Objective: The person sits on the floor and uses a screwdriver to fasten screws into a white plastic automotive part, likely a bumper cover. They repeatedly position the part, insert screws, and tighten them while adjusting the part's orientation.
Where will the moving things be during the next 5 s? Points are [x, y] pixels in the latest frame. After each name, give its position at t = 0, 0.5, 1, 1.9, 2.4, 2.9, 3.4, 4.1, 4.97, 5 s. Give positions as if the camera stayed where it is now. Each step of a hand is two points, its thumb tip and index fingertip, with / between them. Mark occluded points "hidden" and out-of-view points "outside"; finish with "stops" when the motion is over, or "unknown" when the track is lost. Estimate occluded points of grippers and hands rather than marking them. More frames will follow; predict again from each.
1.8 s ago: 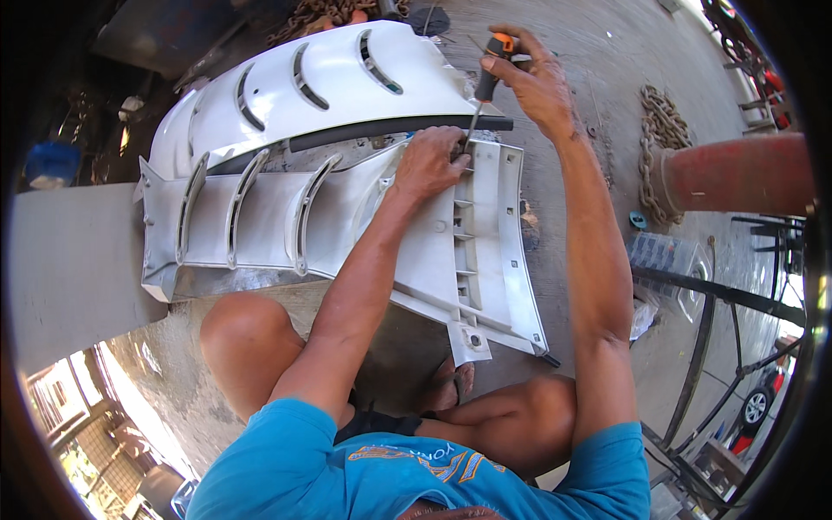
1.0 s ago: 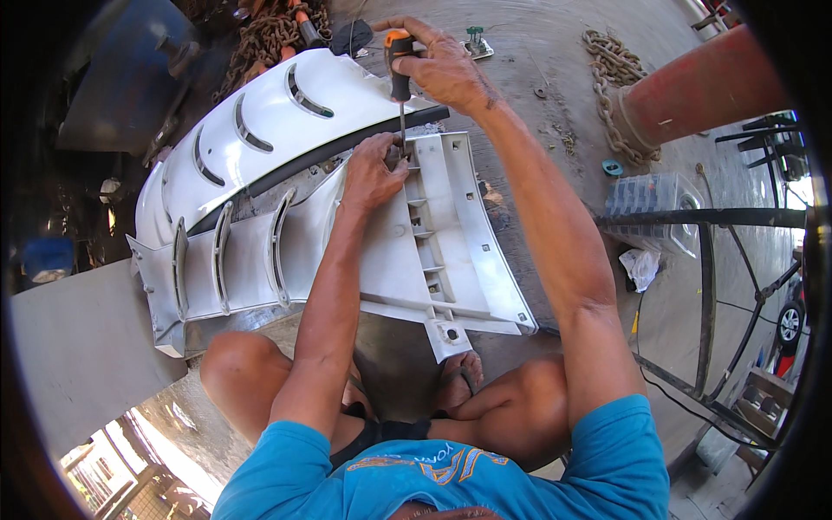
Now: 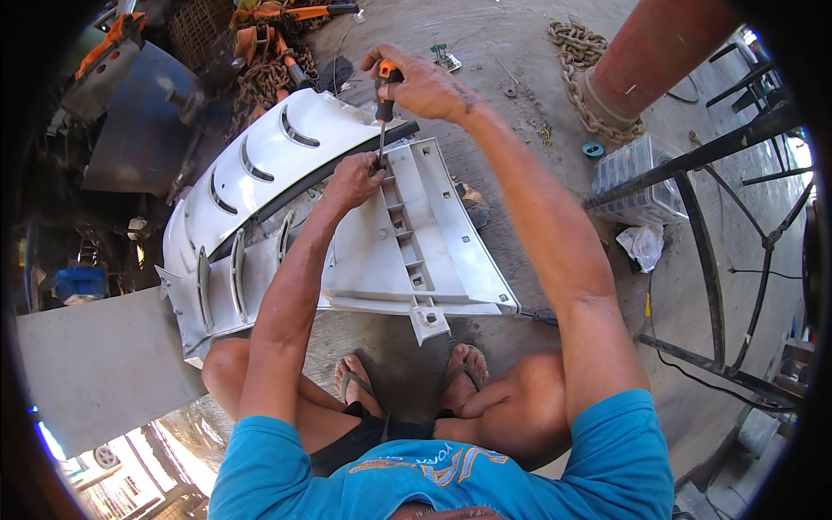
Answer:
orange and black screwdriver: [385, 108] [416, 83] [424, 82] [429, 84] [434, 86] [422, 164] [415, 216] [426, 243] [417, 262] [416, 260]
white ribbed plastic inner vent panel: [348, 243] [347, 244] [346, 248] [348, 248] [350, 245] [362, 265] [352, 263] [355, 264] stops
left hand: [381, 173]/[373, 169] [377, 173]/[375, 169] [382, 171]/[378, 167] [381, 173]/[379, 166] [381, 168]/[373, 163] [363, 194]/[362, 200] [406, 315]/[404, 282] [390, 322]/[385, 285] [403, 321]/[396, 287] [401, 320]/[395, 286]
right hand: [379, 91]/[366, 67] [414, 64]/[410, 41] [430, 61]/[425, 38] [428, 63]/[427, 41] [435, 64]/[436, 43] [411, 125]/[412, 101] [404, 194]/[410, 165] [417, 234]/[443, 199] [414, 255]/[420, 227] [415, 250]/[419, 223]

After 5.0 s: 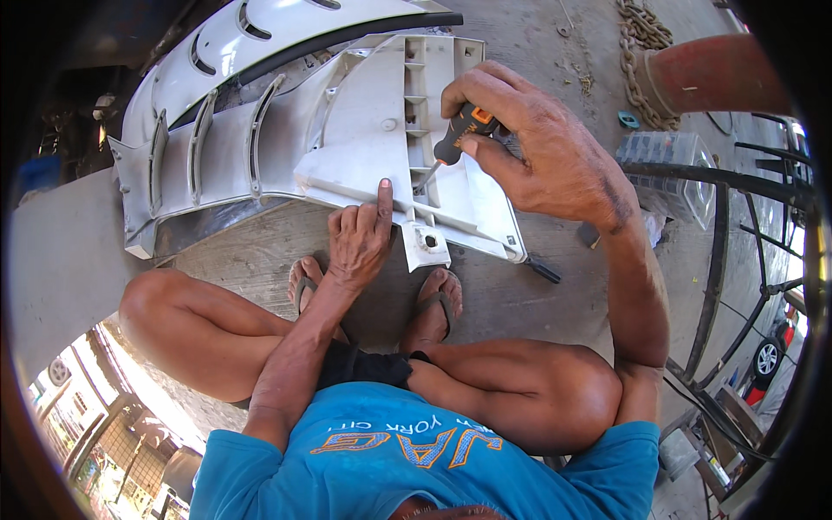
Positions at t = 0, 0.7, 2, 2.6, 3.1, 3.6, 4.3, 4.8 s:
orange and black screwdriver: [450, 147] [435, 139] [443, 120] [441, 108] [506, 105] [555, 116] [531, 23] [504, 5]
white ribbed plastic inner vent panel: [346, 149] [343, 146] [342, 147] [341, 147] [335, 147] [337, 143] [354, 149] [376, 156]
left hand: [380, 224]/[385, 182] [381, 223]/[385, 179] [382, 226]/[384, 183] [376, 225]/[384, 184] [371, 222]/[378, 182] [373, 230]/[378, 177] [452, 47]/[450, 25] [465, 73]/[448, 47]
right hand: [453, 134]/[467, 103] [438, 125]/[450, 97] [423, 128]/[447, 99] [433, 122]/[436, 87] [517, 70]/[530, 45] [571, 93]/[587, 87] [543, 4]/[560, 6] outside

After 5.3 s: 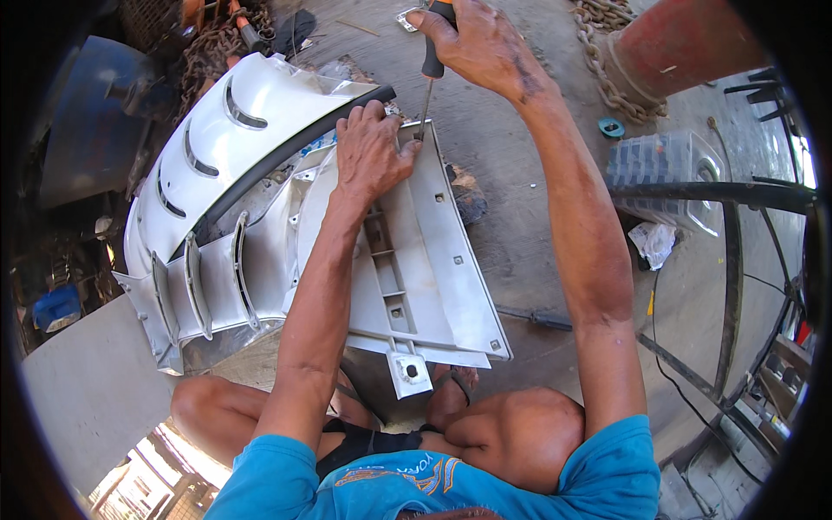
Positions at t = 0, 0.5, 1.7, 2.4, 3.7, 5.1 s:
orange and black screwdriver: [433, 62] [432, 61] [428, 60] [425, 64] [427, 58] [481, 64]
left hand: [417, 146]/[397, 124] [418, 147]/[398, 124] [417, 152]/[397, 127] [416, 155]/[398, 126] [416, 156]/[395, 127] [418, 149]/[421, 122]
right hand: [417, 13]/[437, 18] [418, 13]/[443, 12] [412, 21]/[418, 8] [408, 29]/[411, 6] [424, 17]/outside [484, 20]/outside

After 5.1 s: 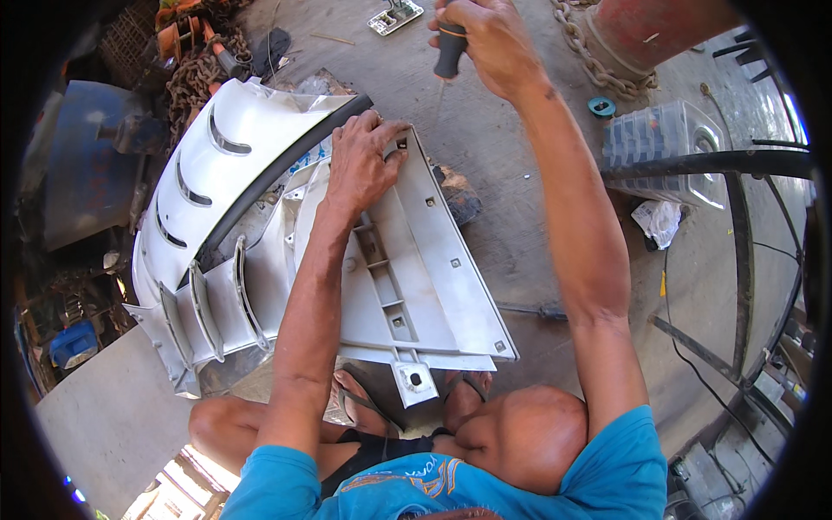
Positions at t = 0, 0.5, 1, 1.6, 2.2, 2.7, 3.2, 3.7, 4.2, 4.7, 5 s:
orange and black screwdriver: [449, 60] [447, 122] [446, 113] [456, 114] [459, 115] [460, 114] [482, 144] [456, 151] [448, 141] [439, 142] [437, 144]
white ribbed plastic inner vent panel: [352, 276] [342, 278] [336, 272] [334, 274] [326, 271] [324, 271] [330, 275] [354, 303] [360, 300] [350, 285] [352, 278]
left hand: [402, 155]/[401, 127] [398, 146]/[393, 143] [387, 141]/[386, 136] [385, 139]/[390, 138] [388, 140]/[387, 132] [394, 138]/[390, 133] [390, 137]/[387, 133] [418, 139]/[405, 128] [423, 144]/[413, 131] [404, 140]/[403, 137] [402, 139]/[396, 135]
right hand: [443, 14]/outside [434, 81]/[431, 54] [436, 67]/[441, 48] [450, 65]/[461, 51] [456, 66]/[469, 52] [458, 66]/[473, 53] [456, 93]/[463, 97] [432, 156]/[432, 153] [434, 151]/[436, 136] [422, 158]/[431, 140] [420, 159]/[430, 138]

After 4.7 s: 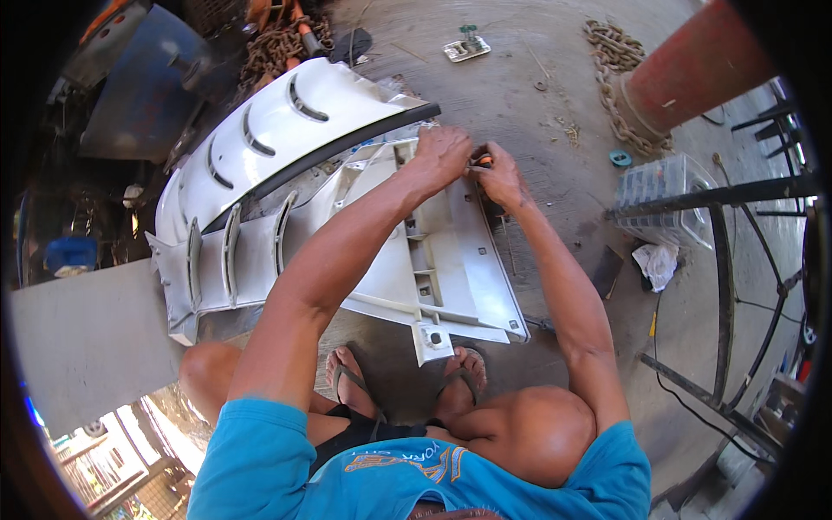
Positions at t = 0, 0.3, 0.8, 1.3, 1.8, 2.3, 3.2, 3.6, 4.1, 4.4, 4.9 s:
orange and black screwdriver: [482, 161] [481, 162] [480, 162] [482, 163] [479, 162] [455, 154] [468, 155] [474, 156] [518, 118] [522, 120] [528, 121]
white ribbed plastic inner vent panel: [376, 266] [380, 260] [373, 258] [375, 261] [367, 256] [377, 258] [357, 232] [395, 269] [380, 269] stops
left hand: [456, 151]/[454, 149] [454, 150]/[449, 147] [454, 146]/[448, 143] [453, 151]/[445, 146] [448, 160]/[445, 150] [449, 167]/[429, 143] [466, 165]/[454, 153] [457, 178]/[443, 148] [474, 191]/[458, 166] stops
right hand: [466, 171]/[475, 158] [465, 171]/[476, 156] [463, 172]/[473, 157] [464, 175]/[474, 160] [466, 170]/[473, 156] [460, 152]/[457, 145] [467, 160]/[466, 153] [475, 157]/[474, 139] [526, 86]/[533, 65] [534, 89]/[541, 71] [538, 90]/[548, 72]

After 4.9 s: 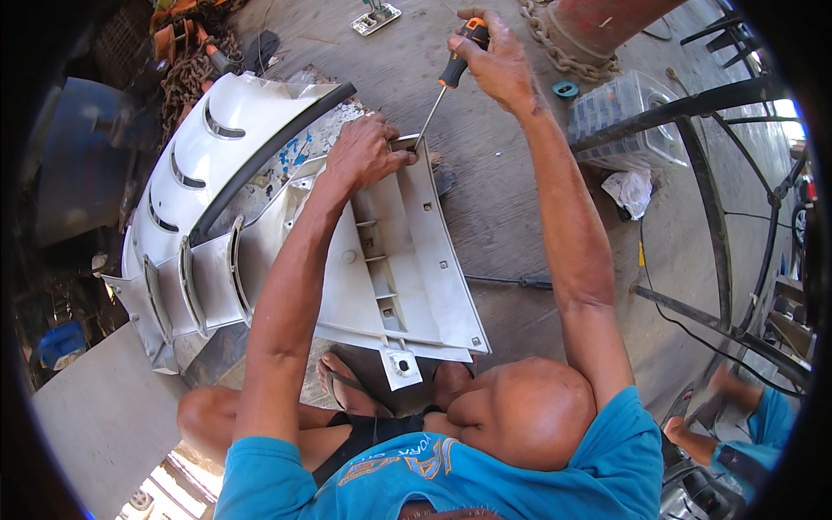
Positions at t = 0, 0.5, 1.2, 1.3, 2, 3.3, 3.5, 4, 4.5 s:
orange and black screwdriver: [451, 74] [459, 78] [424, 76] [432, 78] [428, 60] [418, 141] stops
white ribbed plastic inner vent panel: [333, 269] [332, 269] [321, 278] [327, 274] [326, 263] [307, 266] [302, 264] [307, 270] [306, 269]
left hand: [413, 160]/[393, 140] [413, 159]/[390, 144] [407, 160]/[386, 144] [407, 161]/[387, 144] [398, 147]/[383, 134] [383, 139]/[381, 135] [381, 138]/[378, 134] [389, 143]/[389, 135] [382, 146]/[388, 136]
right hand: [453, 38]/[460, 18] [452, 46]/[483, 35] [426, 52]/[439, 27] [426, 50]/[439, 25] [426, 39]/[432, 7] [402, 156]/[422, 151] stops

